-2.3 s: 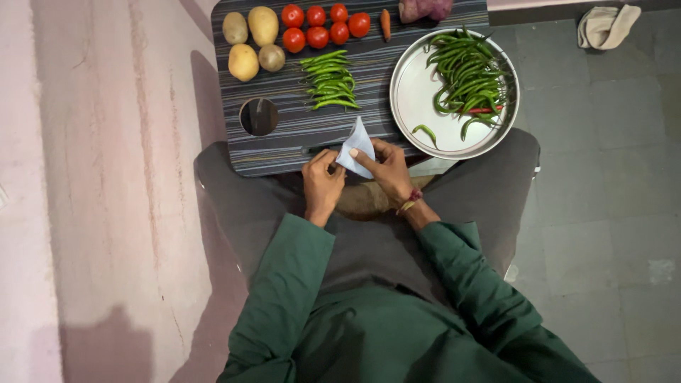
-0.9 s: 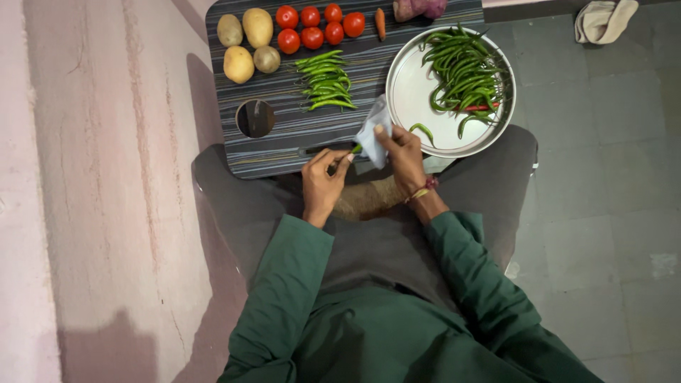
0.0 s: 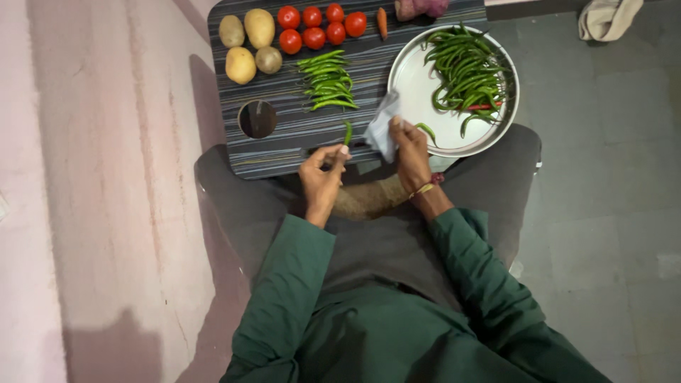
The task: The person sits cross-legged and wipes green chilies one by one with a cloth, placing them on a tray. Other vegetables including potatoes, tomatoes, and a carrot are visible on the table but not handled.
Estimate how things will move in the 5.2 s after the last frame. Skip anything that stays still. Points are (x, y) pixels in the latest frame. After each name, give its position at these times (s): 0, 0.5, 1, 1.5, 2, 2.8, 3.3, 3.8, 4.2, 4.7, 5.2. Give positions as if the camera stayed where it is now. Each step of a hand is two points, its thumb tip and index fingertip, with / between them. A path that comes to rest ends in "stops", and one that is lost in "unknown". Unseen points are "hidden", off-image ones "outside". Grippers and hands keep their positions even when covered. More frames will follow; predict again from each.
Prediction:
light blue cloth: (382, 127) (357, 147) (363, 146) (363, 148) (370, 134) (371, 130) (374, 134) (402, 120) (377, 144) (353, 116) (359, 119)
slender green chili: (348, 133) (342, 138) (340, 142) (344, 148) (343, 137) (357, 153) (357, 149) (347, 141) (342, 115) (332, 94) hidden
left hand: (344, 151)/(343, 147) (347, 157)/(339, 145) (332, 147)/(328, 143) (343, 155)/(341, 145) (328, 150)/(331, 146) (350, 159)/(352, 161) (351, 155)/(353, 155) (336, 149)/(335, 148) (327, 122)/(323, 116) (318, 94)/(315, 89) (317, 90)/(310, 86)
right hand: (396, 121)/(387, 134) (356, 146)/(355, 141) (361, 143)/(360, 136) (361, 143)/(360, 139) (379, 131)/(367, 128) (371, 132)/(366, 131) (371, 133)/(370, 128) (397, 117)/(397, 111) (371, 110)/(368, 107) (348, 87)/(349, 85) (359, 91)/(359, 104)

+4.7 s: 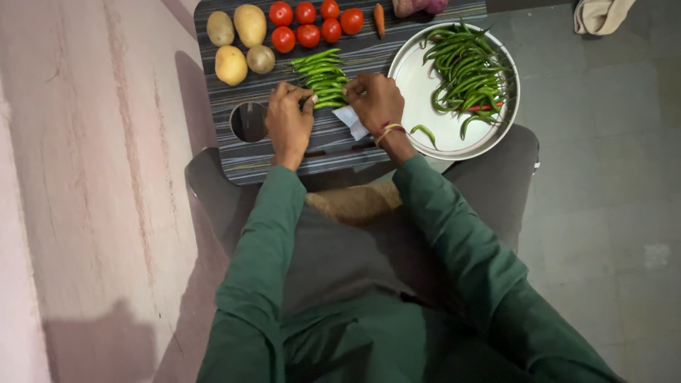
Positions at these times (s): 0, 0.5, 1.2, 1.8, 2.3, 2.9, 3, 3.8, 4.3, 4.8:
light blue cloth: (352, 121) (359, 125) (409, 190) (405, 188) (417, 171) (349, 156) (351, 153) (355, 168) (364, 158) (358, 169)
curled green chili: (434, 103) (434, 103) (434, 103) (442, 119) (396, 120) hidden hidden hidden hidden hidden
left hand: (315, 99)/(311, 93) (314, 95)/(306, 91) (440, 98)/(440, 86) (442, 103)/(434, 97) (387, 113)/(383, 106) (338, 172)/(334, 167) (337, 171)/(334, 162) (339, 172)/(338, 161) (343, 167)/(342, 159) (338, 165)/(338, 155)
right hand: (347, 91)/(349, 89) (360, 96)/(359, 109) (442, 166)/(401, 167) (432, 166)/(401, 168) (447, 164)/(417, 149) (349, 169)/(347, 156) (350, 164)/(350, 153) (347, 177)/(346, 157) (358, 167)/(356, 152) (353, 173)/(351, 165)

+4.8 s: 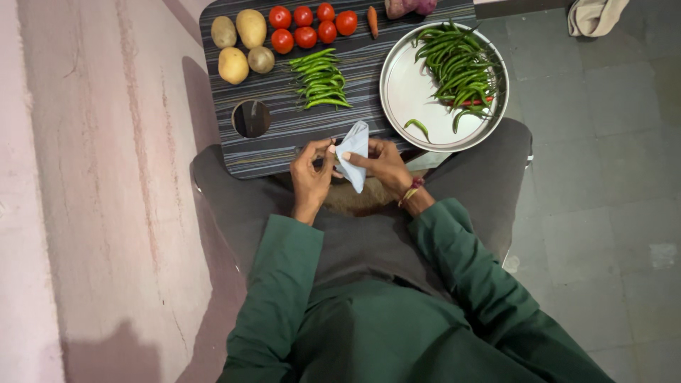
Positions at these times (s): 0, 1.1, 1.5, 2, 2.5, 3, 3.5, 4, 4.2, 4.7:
light blue cloth: (353, 154) (351, 158) (360, 150) (343, 147) (351, 151) (355, 148) (365, 136) (349, 148) (353, 146) (384, 122)
curled green chili: hidden (354, 132) (346, 161) (336, 156) (339, 151) (341, 146) (344, 141) (348, 132) (350, 137) (354, 151)
left hand: (334, 150)/(334, 141) (339, 152)/(339, 146) (332, 152)/(337, 149) (327, 150)/(328, 147) (333, 153)/(336, 148) (333, 155)/(338, 152) (326, 150)/(327, 147) (340, 160)/(337, 152) stops
right hand: (348, 157)/(347, 151) (347, 151)/(344, 148) (362, 141)/(355, 143) (349, 155)/(341, 143) (349, 156)/(346, 146) (354, 152)/(350, 144) (377, 135)/(368, 134) (349, 150)/(345, 144) (352, 148)/(350, 143) (396, 114)/(386, 118)

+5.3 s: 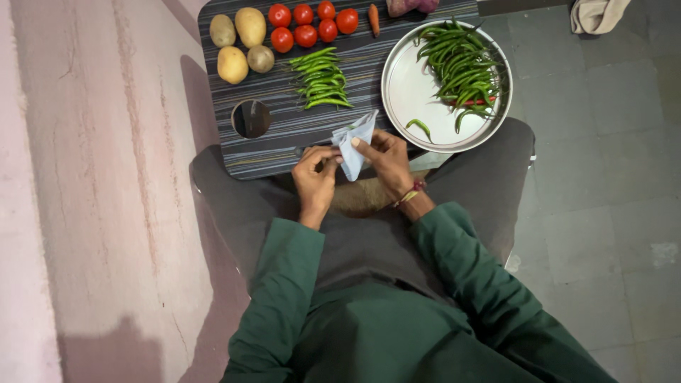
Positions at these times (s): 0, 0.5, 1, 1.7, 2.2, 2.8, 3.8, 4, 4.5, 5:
light blue cloth: (353, 144) (367, 134) (391, 163) (357, 115) (343, 102) (404, 137) (405, 187) (402, 186) (410, 160) (342, 152)
curled green chili: (355, 155) (354, 160) (345, 131) (326, 90) (320, 78) hidden hidden hidden hidden hidden
long dark green chili: hidden hidden hidden hidden hidden hidden (442, 35) (439, 8) (374, 112) (344, 160)
left hand: (337, 157)/(338, 152) (340, 159)/(347, 154) (331, 152)/(340, 141) (320, 98)/(309, 80) (310, 83)/(307, 73) (331, 62)/(327, 59) (443, 42)/(434, 44) (438, 21)/(430, 26) (374, 114)/(375, 111) (340, 159)/(338, 153)
right hand: (355, 143)/(354, 138) (369, 131)/(370, 124) (385, 118)/(369, 139) (338, 83)/(337, 78) (328, 72)/(333, 70) (423, 104)/(398, 110) (426, 164)/(400, 167) (427, 164)/(402, 166) (446, 150)/(419, 132) (354, 156)/(339, 141)

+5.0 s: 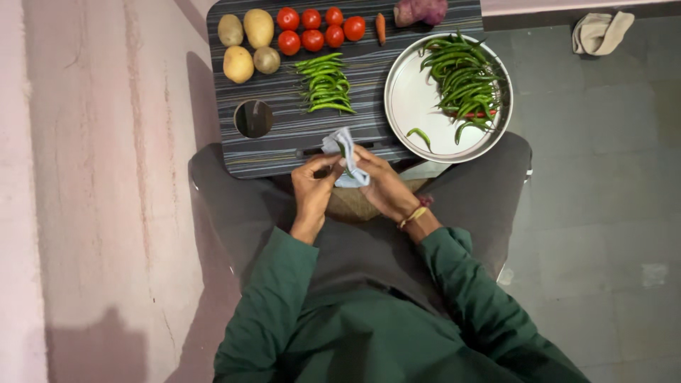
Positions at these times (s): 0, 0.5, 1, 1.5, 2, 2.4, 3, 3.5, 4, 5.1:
light blue cloth: (346, 157) (352, 167) (357, 158) (366, 154) (365, 142) (339, 140) (350, 135) (357, 134) (361, 138) (354, 142)
long dark green chili: (347, 165) (343, 160) (339, 154) (355, 165) (345, 139) (340, 133) (348, 138) hidden hidden hidden
left hand: (343, 163)/(341, 157) (337, 161)/(337, 154) (327, 156)/(330, 157) (350, 170)/(350, 165) (339, 158)/(345, 159) (338, 153)/(344, 157) (343, 154)/(348, 159) (342, 152)/(346, 159) (344, 154)/(348, 162) (343, 159)/(347, 161)
right hand: (357, 161)/(343, 145) (351, 164)/(350, 151) (358, 155)/(355, 149) (368, 150)/(366, 148) (386, 138)/(366, 134) (351, 152)/(339, 141) (357, 139)/(350, 137) (358, 136)/(354, 129) (360, 139)/(356, 131) (356, 144)/(355, 137)

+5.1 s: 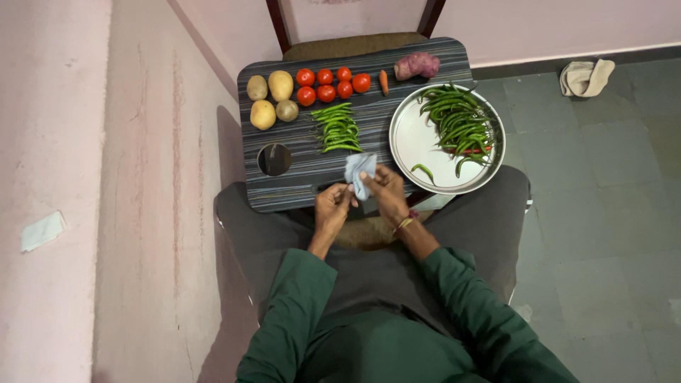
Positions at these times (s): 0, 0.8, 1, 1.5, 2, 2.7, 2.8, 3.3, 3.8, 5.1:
light blue cloth: (361, 173) (353, 174) (368, 164) (367, 164) (372, 162) (367, 164) (353, 175) (354, 175) (359, 171) (382, 171)
long dark green chili: hidden (342, 177) hidden hidden hidden hidden hidden hidden hidden (344, 143)
left hand: (351, 189)/(356, 191) (352, 188)/(357, 189) (354, 187)/(359, 191) (352, 184)/(358, 194) (354, 186)/(361, 193) (351, 185)/(358, 192) (350, 186)/(356, 193) (349, 187)/(356, 195) (349, 187)/(356, 193) (333, 153)/(325, 152)
right hand: (362, 174)/(361, 169) (354, 180)/(352, 172) (368, 166)/(367, 158) (365, 167)/(365, 161) (369, 166)/(372, 160) (366, 169)/(366, 162) (355, 179)/(353, 170) (354, 180)/(355, 168) (357, 174)/(359, 164) (393, 153)/(399, 177)

